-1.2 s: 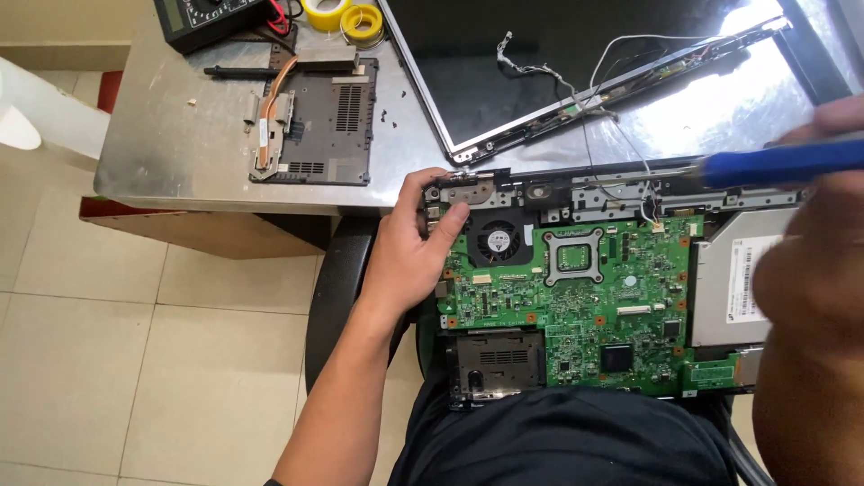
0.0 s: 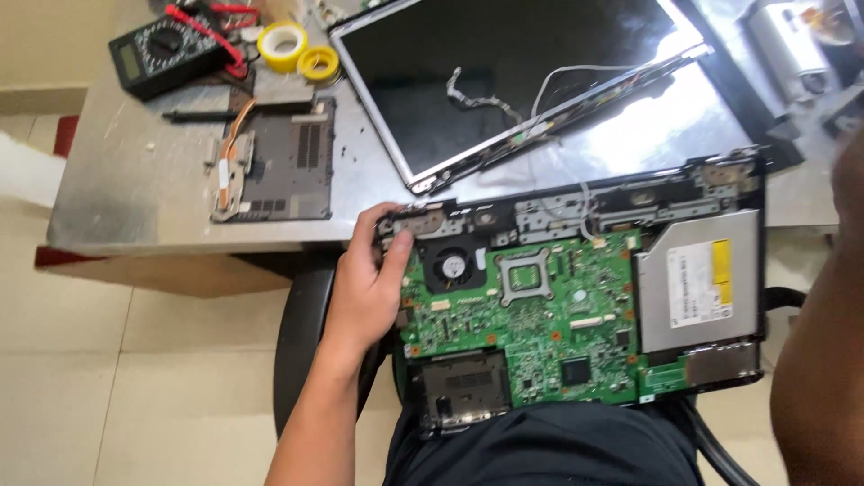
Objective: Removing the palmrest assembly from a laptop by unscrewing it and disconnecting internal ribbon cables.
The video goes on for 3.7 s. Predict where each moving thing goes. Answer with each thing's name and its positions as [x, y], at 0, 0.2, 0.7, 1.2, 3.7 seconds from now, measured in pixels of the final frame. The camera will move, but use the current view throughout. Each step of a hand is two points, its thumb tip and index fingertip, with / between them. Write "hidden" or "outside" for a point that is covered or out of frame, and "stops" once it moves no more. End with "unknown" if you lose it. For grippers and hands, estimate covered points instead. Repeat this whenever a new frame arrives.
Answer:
open laptop base with green motherboard: [570, 294] [567, 298] [556, 279] [566, 250] [565, 263]
blue-handled screwdriver: [780, 35] [794, 15] [804, 108] [795, 147] [823, 177]
left hand: [404, 237]/[402, 213] [401, 238]/[403, 217] [394, 209]/[398, 188] [387, 177]/[382, 147] unknown
right hand: [858, 101]/[851, 41] [762, 38]/outside [762, 110]/[784, 87] [760, 152]/[777, 158] [639, 275]/[714, 189]

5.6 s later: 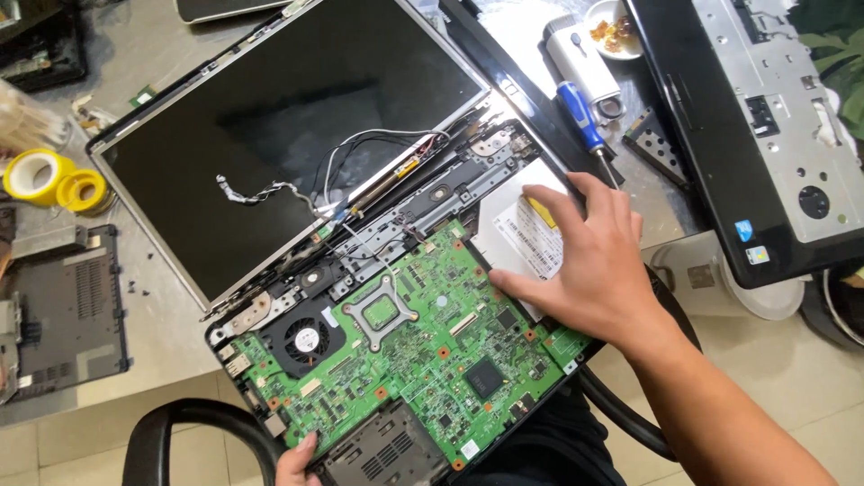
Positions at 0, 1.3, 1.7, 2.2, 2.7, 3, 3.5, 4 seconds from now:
open laptop base with green motherboard: [432, 309] [429, 322] [390, 335] [374, 340] [380, 348] [378, 350] [382, 344] [404, 337]
left hand: [318, 464]/[309, 435] [212, 375]/[270, 336] [247, 366]/[280, 389] [253, 371]/[278, 388] [267, 389]/[277, 403] [272, 395]/[271, 413] [277, 393]/[285, 398] [276, 388]/[296, 376]
right hand: [496, 276]/[526, 191] [415, 331]/[418, 311] [320, 386]/[312, 362] [267, 391]/[255, 381] [272, 386]/[266, 393] [278, 382]/[267, 399] [279, 378]/[268, 397] [265, 393]/[260, 385]

